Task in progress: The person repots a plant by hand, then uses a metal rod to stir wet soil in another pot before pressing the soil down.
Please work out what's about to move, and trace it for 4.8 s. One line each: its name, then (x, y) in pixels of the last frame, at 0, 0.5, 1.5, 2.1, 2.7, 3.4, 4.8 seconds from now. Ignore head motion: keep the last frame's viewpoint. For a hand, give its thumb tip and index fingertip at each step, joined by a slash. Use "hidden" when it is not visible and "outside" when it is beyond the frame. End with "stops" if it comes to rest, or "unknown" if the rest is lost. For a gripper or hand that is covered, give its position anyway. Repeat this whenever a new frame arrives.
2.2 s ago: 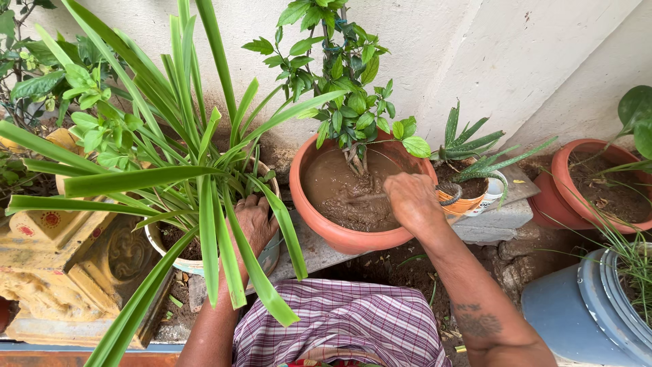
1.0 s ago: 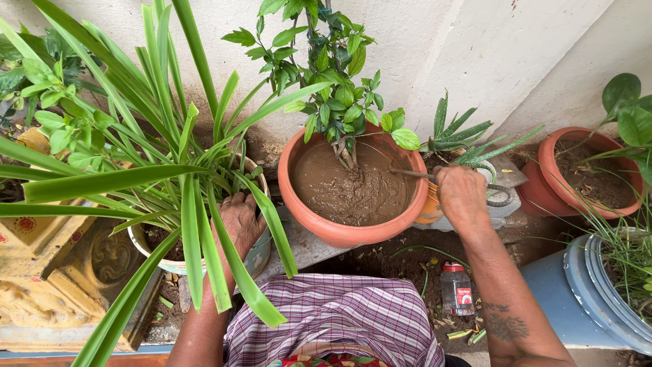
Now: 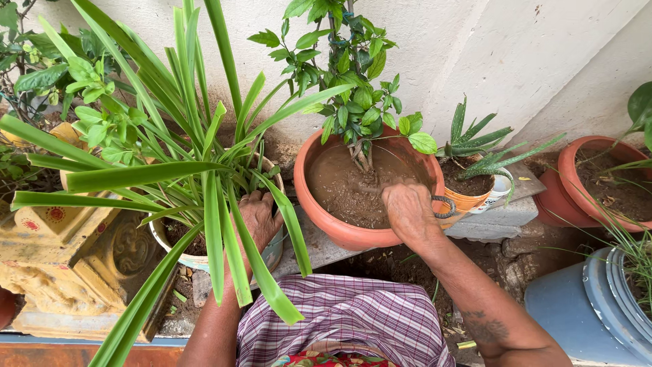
metal rod with loop handle: (410, 197) (408, 203) (418, 221) (442, 186) (435, 216) (398, 201) (459, 227)
right hand: (397, 200)/(394, 198) (402, 209)/(396, 201) (417, 227)/(411, 220) (438, 183)/(434, 178) (428, 216)/(425, 212) (392, 198)/(389, 202) (451, 217)/(448, 216)

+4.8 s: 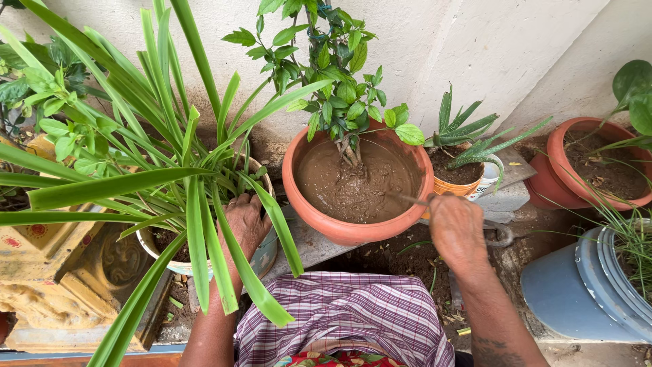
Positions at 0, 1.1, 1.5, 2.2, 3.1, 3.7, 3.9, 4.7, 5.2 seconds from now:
metal rod with loop handle: (448, 215) (397, 209) (388, 205) (424, 219) (424, 223) (413, 174) (410, 184) (387, 215) (396, 218)
right hand: (439, 206)/(437, 204) (389, 210)/(386, 201) (378, 210)/(376, 191) (420, 220)/(427, 215) (433, 236)/(437, 223) (413, 155)/(410, 158) (394, 172)/(389, 183) (373, 209)/(369, 215) (387, 208)/(385, 217)

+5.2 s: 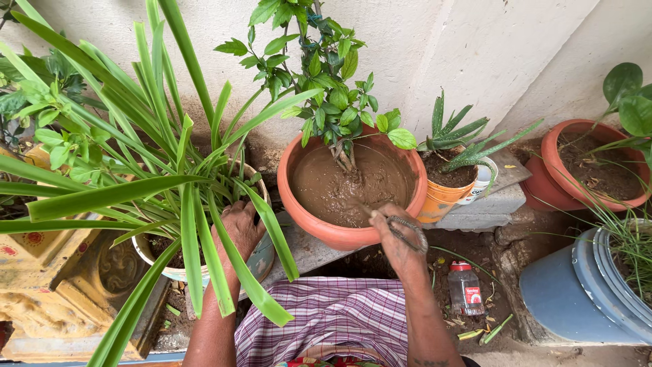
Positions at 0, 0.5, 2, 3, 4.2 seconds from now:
metal rod with loop handle: (387, 221) (425, 213) (377, 216) (403, 216) (406, 217)
right hand: (378, 211)/(377, 221) (411, 202)/(410, 208) (365, 211)/(363, 207) (387, 204)/(388, 213) (391, 206)/(393, 217)

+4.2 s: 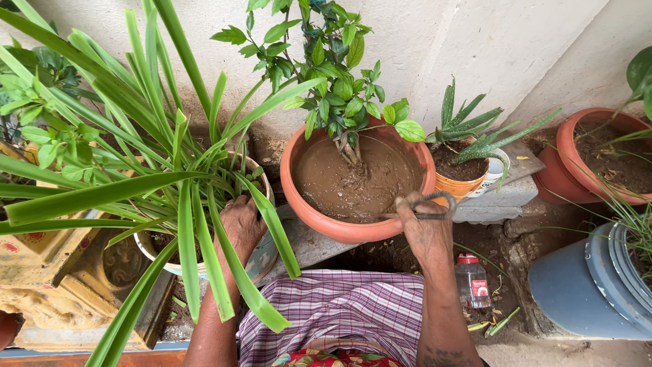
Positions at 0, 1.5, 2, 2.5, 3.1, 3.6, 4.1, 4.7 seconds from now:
metal rod with loop handle: (414, 213) (402, 219) (380, 222) (414, 223) (399, 227) (389, 217) (386, 211) (403, 226)
right hand: (398, 202)/(400, 213) (385, 210)/(383, 215) (364, 215)/(362, 213) (400, 209)/(402, 218) (380, 223)/(380, 225) (367, 216)/(364, 217) (366, 205)/(368, 202) (384, 219)/(385, 217)

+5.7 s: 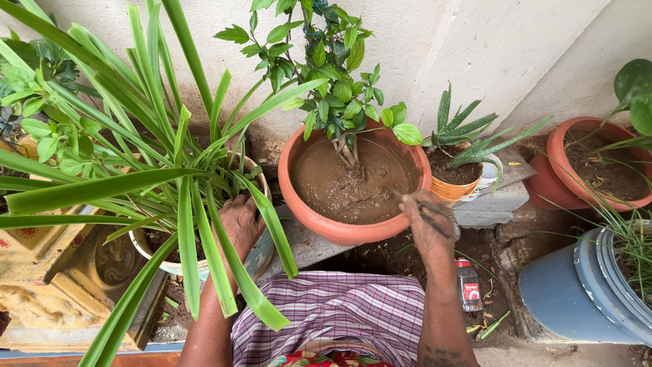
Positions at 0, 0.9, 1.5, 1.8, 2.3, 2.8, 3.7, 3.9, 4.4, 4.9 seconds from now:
metal rod with loop handle: (422, 213) (361, 206) (402, 206) (406, 165) (429, 172) (363, 199) (360, 212) (359, 192) (371, 214) (411, 213)
right hand: (407, 198)/(405, 205) (337, 196)/(340, 201) (378, 201)/(382, 211) (392, 163)/(394, 167) (411, 172)/(419, 172) (349, 192)/(347, 200) (346, 203)/(350, 211) (343, 187)/(345, 188) (353, 212)/(355, 209) (387, 210)/(385, 211)

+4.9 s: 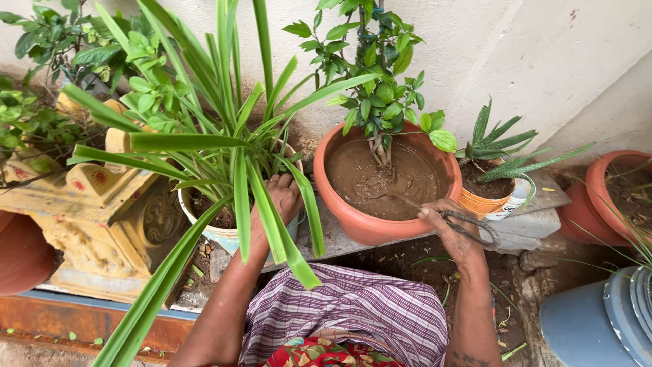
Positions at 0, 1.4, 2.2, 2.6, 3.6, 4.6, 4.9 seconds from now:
metal rod with loop handle: (443, 219) (395, 201) (391, 203) (390, 201) (398, 200) (455, 222) (442, 207)
teal and white bucket with long-leaved plant: (240, 204) (252, 212) (255, 214) (256, 214) (251, 212) (244, 204) (243, 204)
left hand: (300, 195)/(294, 186) (287, 188)/(290, 179) (254, 217)/(263, 217) (236, 231)/(238, 225) (280, 197)/(272, 194) (277, 200)/(267, 199) (274, 200)/(265, 198)
right hand: (420, 213)/(417, 214) (380, 192)/(382, 199) (378, 195)/(382, 199) (377, 197)/(381, 199) (386, 191)/(385, 196) (440, 205)/(437, 213) (435, 192)/(436, 203)

